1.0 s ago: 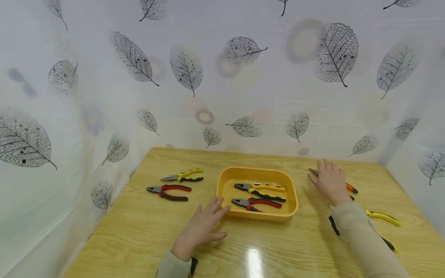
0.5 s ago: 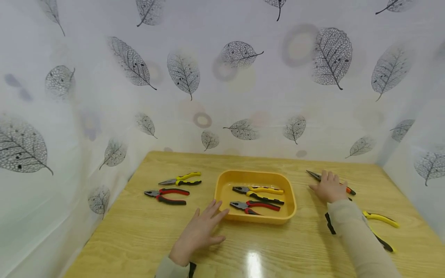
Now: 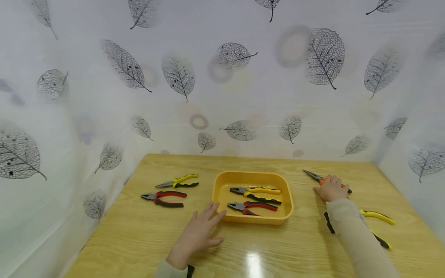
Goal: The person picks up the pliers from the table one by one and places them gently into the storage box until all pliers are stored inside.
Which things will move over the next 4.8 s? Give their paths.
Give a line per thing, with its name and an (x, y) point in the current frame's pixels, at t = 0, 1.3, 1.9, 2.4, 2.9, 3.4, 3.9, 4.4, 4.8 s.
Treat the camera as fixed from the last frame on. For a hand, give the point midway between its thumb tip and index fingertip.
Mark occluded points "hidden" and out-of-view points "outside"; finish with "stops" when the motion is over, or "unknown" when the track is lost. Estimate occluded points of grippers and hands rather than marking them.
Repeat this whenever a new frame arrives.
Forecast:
orange-handled needle-nose pliers: (326, 182) (308, 185) (306, 189) (305, 189) (305, 189) (305, 188) (308, 183) (310, 181) (307, 179)
right hand: (321, 183) (308, 188) (304, 193) (303, 193) (304, 192) (305, 190) (307, 185) stops

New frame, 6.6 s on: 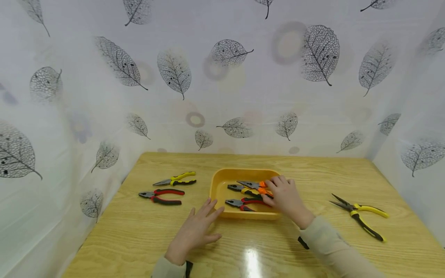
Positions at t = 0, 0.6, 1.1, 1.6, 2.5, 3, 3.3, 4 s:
orange-handled needle-nose pliers: (264, 188) (255, 194) (253, 198) (253, 199) stops
right hand: (264, 191) (255, 198) (252, 200) (252, 201) (255, 206) stops

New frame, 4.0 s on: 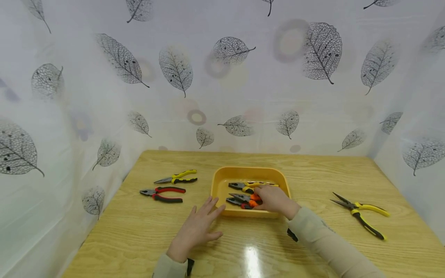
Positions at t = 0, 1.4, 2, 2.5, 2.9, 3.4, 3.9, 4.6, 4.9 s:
right hand: (254, 204) (255, 198) (256, 191) (265, 190) (281, 191) (304, 193) (323, 198) (341, 201) (348, 205)

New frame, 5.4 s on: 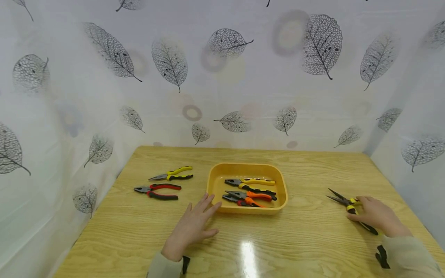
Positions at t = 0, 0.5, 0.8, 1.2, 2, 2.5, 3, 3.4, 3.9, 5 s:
yellow and black long-nose pliers: (353, 206) (353, 207) (352, 207) (351, 208) (333, 193) (311, 183) (288, 179) (272, 177) (256, 177) (253, 181)
right hand: (352, 207) (351, 208) (351, 209) (350, 210) (332, 197) (311, 186) (288, 182) (272, 181) (256, 181) (252, 184)

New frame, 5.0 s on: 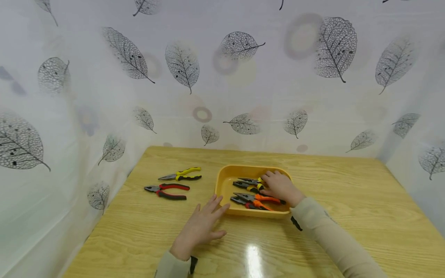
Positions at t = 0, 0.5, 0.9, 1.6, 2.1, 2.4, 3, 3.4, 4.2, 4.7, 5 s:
right hand: (260, 187) (260, 186) (259, 187) (259, 186) (262, 184) (264, 184) (273, 199) (277, 204) (278, 220) stops

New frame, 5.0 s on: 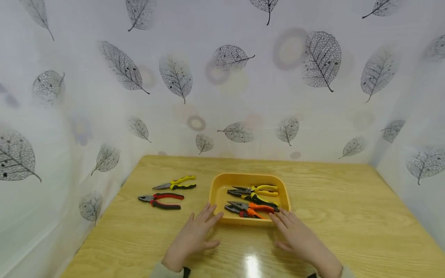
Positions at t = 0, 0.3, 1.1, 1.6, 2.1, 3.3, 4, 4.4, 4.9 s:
red and black combination pliers: (159, 200) (159, 200) (159, 200) (159, 200) (159, 200) (159, 200) (163, 198) (174, 195) (196, 192)
left hand: (222, 228) (221, 227) (196, 213) (180, 206) (175, 206) (174, 202) (181, 200) (193, 195) (215, 192)

